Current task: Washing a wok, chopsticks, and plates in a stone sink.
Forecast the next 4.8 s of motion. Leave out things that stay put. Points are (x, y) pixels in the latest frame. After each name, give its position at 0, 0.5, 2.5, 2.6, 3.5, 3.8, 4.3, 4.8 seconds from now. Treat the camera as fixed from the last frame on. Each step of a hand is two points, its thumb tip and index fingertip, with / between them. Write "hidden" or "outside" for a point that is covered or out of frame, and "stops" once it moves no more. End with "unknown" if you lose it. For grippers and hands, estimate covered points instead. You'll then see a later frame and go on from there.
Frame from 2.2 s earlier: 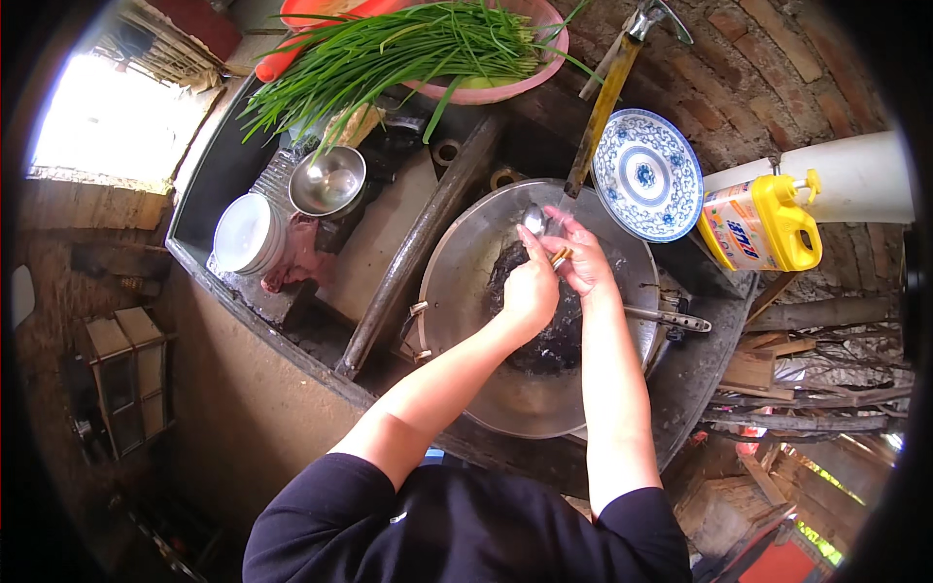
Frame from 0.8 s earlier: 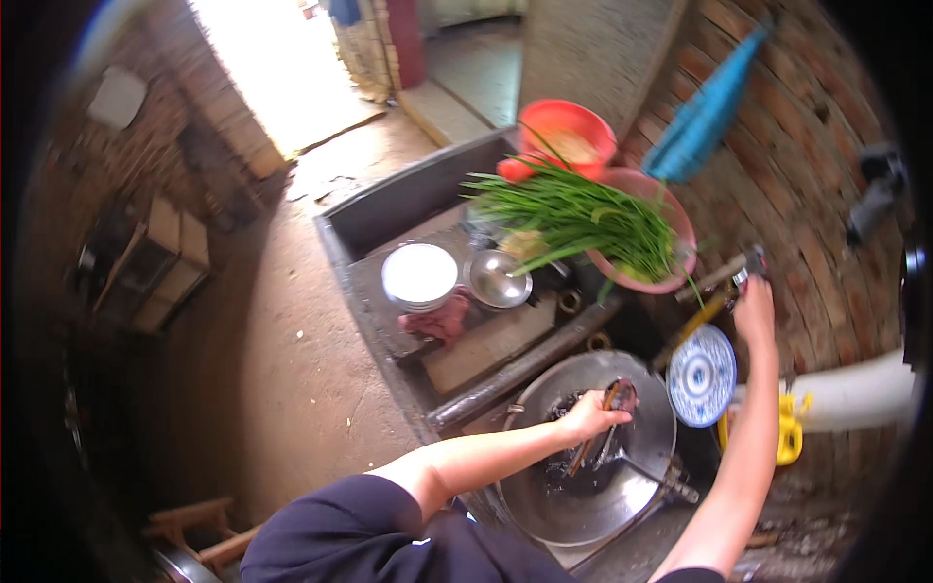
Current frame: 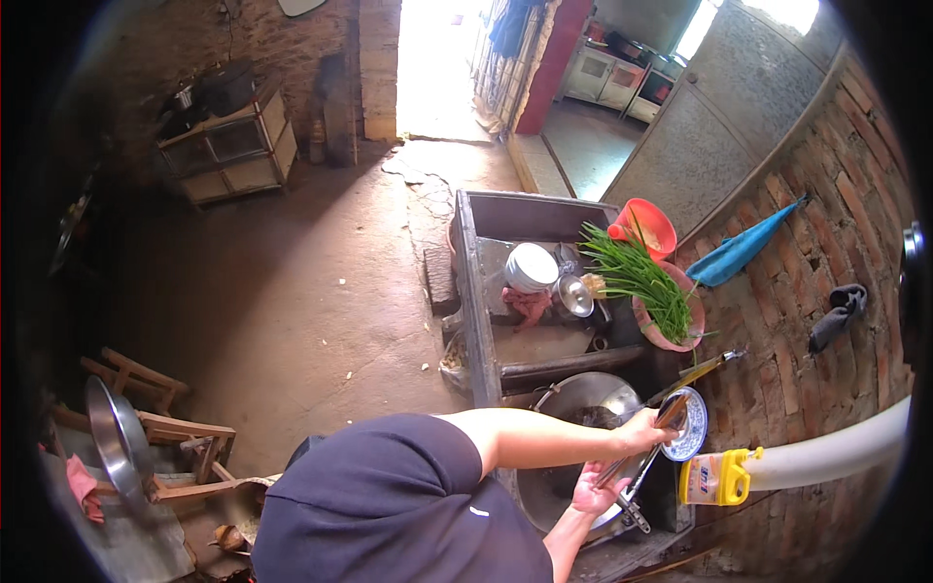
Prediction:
bunch of wooden chopsticks: (646, 434) (629, 384) (534, 84) (544, 83) (604, 51) (603, 47) (598, 42) (591, 34)
metal spoons: (653, 442) (613, 412) (585, 155) (589, 159) (644, 82) (633, 70) (580, 5) hidden
left hand: (677, 436)/(677, 435) (635, 401)/(633, 404) (531, 82)/(527, 84) (539, 82)/(536, 83) (608, 52)/(607, 55) (606, 47)/(604, 50) (601, 42)/(597, 43) (594, 33)/(590, 34)
right hand: (634, 481)/(622, 450) (606, 422)/(599, 429) (578, 155)/(576, 157) (585, 159)/(584, 164) (646, 84)/(645, 87) (637, 72)/(635, 74) (584, 10)/(582, 10) outside

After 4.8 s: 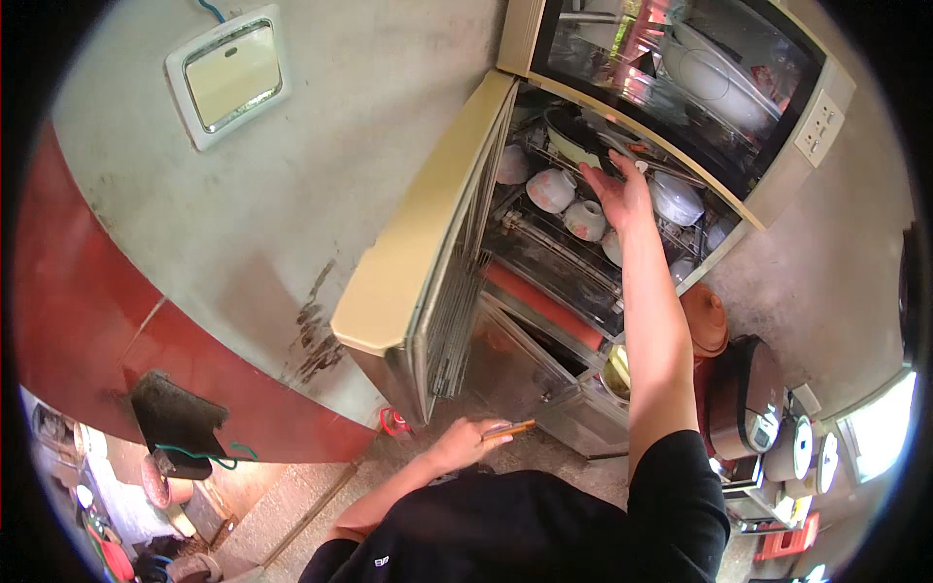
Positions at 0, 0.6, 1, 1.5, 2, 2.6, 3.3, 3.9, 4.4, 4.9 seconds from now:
bunch of wooden chopsticks: (504, 431) (518, 315) (475, 314) hidden hidden hidden hidden hidden hidden hidden
left hand: (510, 439)/(508, 424) (537, 331)/(528, 338) (489, 455)/(478, 429) outside/(320, 580) (208, 555)/(203, 546) (102, 441)/(106, 444) (71, 411)/(72, 414) (65, 437)/(65, 438) (64, 353)/(63, 352) (72, 302)/(72, 301)
right hand: (614, 153)/(610, 151) (508, 392)/(500, 369) (456, 327)/(452, 332) (346, 375)/(350, 372) (164, 436)/(168, 438) (126, 346)/(128, 349) (94, 341)/(94, 342) (72, 397)/(73, 399) (94, 319)/(97, 319) (102, 272)/(105, 269)

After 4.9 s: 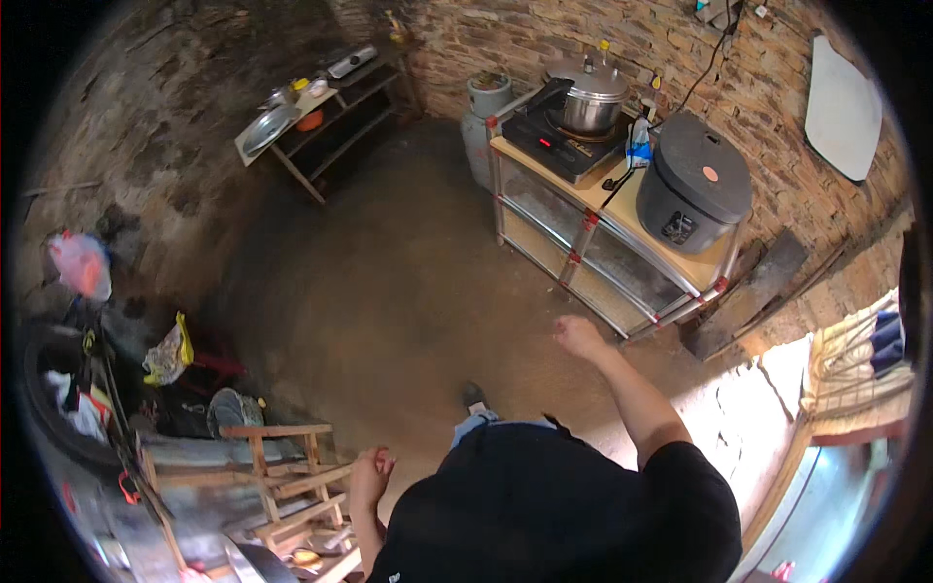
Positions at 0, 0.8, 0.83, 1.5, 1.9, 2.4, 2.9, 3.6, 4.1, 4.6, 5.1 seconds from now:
left hand: (393, 461)/(385, 451) (374, 290)/(371, 284) (375, 281)/(371, 275) (534, 351)/(549, 345) outside outside unknown
right hand: (560, 337)/(557, 323) (567, 187)/(583, 164) (565, 187)/(584, 162) (502, 512)/(528, 522) outside outside outside unknown

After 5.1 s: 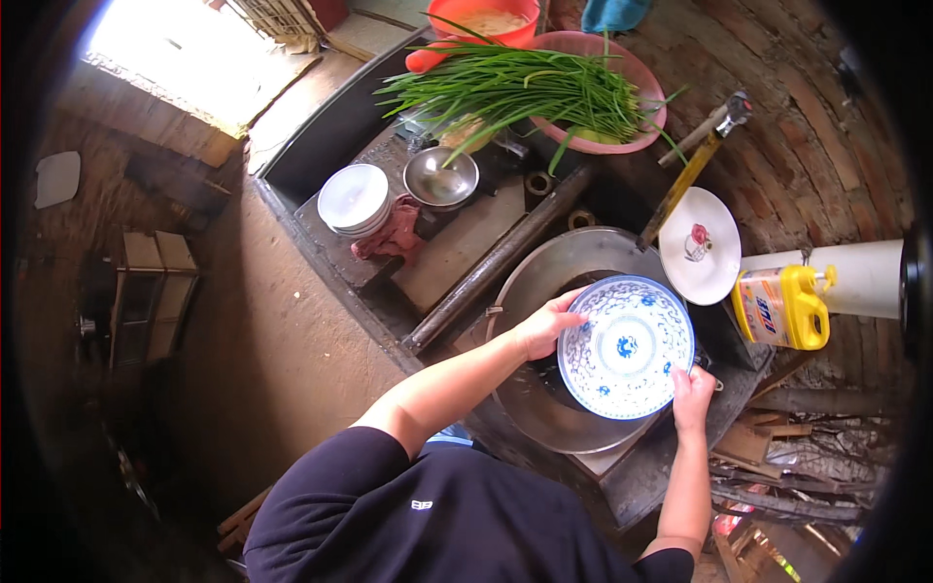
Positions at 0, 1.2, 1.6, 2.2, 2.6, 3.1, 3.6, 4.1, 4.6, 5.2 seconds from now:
blue-and-white patterned plate: (625, 347) (607, 322) (601, 317) (618, 318) (630, 347) (585, 305) (594, 308) (594, 304) (595, 304) (606, 298)
left hand: (589, 322)/(597, 293) (563, 289)/(574, 295) (565, 287)/(575, 289) (570, 276)/(581, 285) (571, 265)/(591, 299) (623, 337)/(639, 308) (567, 305)/(583, 285) (569, 315)/(582, 292) (572, 312)/(590, 292) (580, 268)/(593, 263)
right hand: (677, 364)/(682, 380) (565, 313)/(584, 285) (587, 296)/(615, 275) (564, 301)/(590, 274) (605, 388)/(607, 378) (619, 330)/(614, 316) (634, 314)/(627, 303) (585, 262)/(588, 248) (613, 269)/(620, 264) (636, 322)/(633, 307)

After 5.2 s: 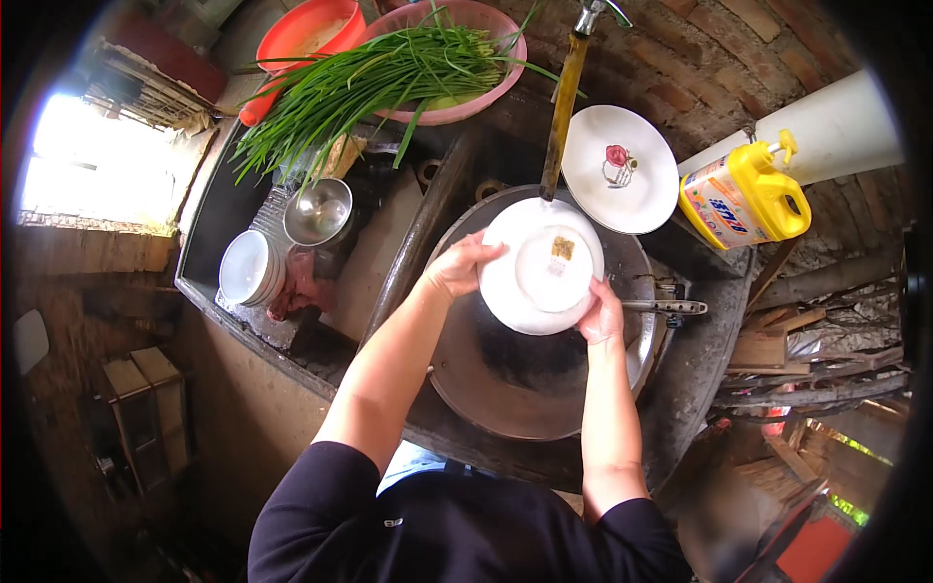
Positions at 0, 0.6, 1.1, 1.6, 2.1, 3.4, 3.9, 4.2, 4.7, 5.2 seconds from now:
blue-and-white patterned plate: (541, 267) (522, 265) (548, 296) (564, 295) (526, 327) (613, 166) stops
white plate with red rose: (620, 169) (620, 169) (620, 169) (620, 169) (632, 172) (533, 288) (535, 298) (535, 301) (553, 284) (535, 297)
left hand: (502, 244)/(518, 232) (565, 320)/(573, 286) (503, 240)/(504, 247) (536, 262)/(547, 262) (502, 326)/(521, 294) (577, 175)/(573, 171) (579, 235)/(559, 220) (554, 297)/(547, 255) (506, 314)/(486, 263) (494, 290)/(501, 277)
right hand: (592, 278)/(586, 261) (578, 292)/(563, 275) (569, 351)/(570, 323) (636, 325)/(639, 309) (646, 210)/(637, 207) (554, 324)/(550, 315) (560, 334)/(555, 326) (568, 333)/(560, 327) (596, 311)/(584, 308) (552, 312)/(584, 279)

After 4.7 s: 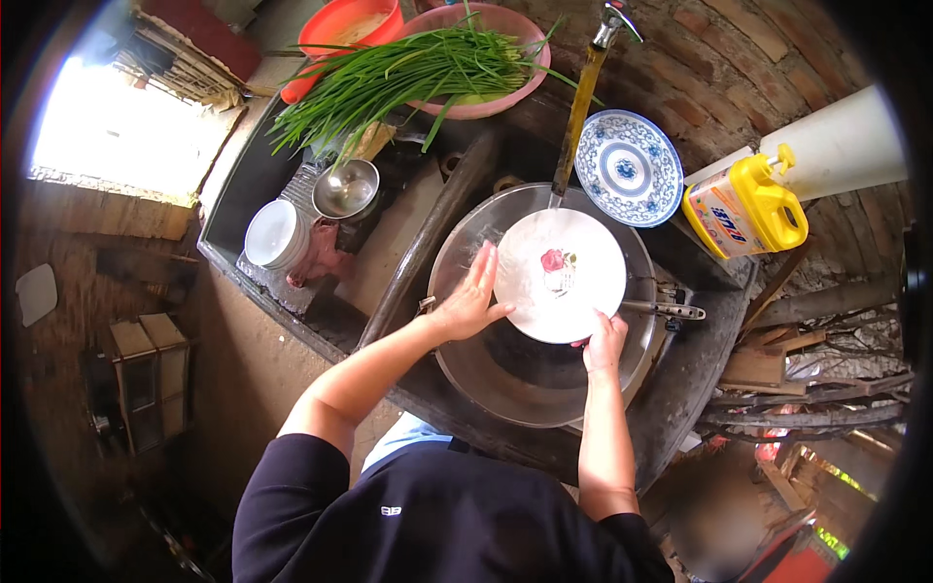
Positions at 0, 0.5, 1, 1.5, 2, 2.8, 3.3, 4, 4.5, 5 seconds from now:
white plate with red rose: (560, 275) (541, 286) (534, 268) (545, 290) (558, 296) (536, 265) (535, 245) (546, 268) (568, 264) (558, 294)
left hand: (512, 299)/(499, 250) (503, 276)/(512, 266) (496, 245)/(507, 244) (504, 253)/(516, 259) (552, 275)/(549, 249) (509, 278)/(523, 247) (511, 273)/(519, 249) (523, 279)/(536, 259) (549, 229)/(556, 233) (505, 237)/(529, 274)
right hand: (598, 307)/(588, 303) (556, 305)/(590, 276) (529, 323)/(540, 285) (509, 343)/(520, 307) (595, 316)/(594, 303) (590, 243)/(582, 234) (513, 297)/(538, 268) (554, 230)/(562, 221) (629, 278)/(609, 275) (592, 332)/(602, 338)

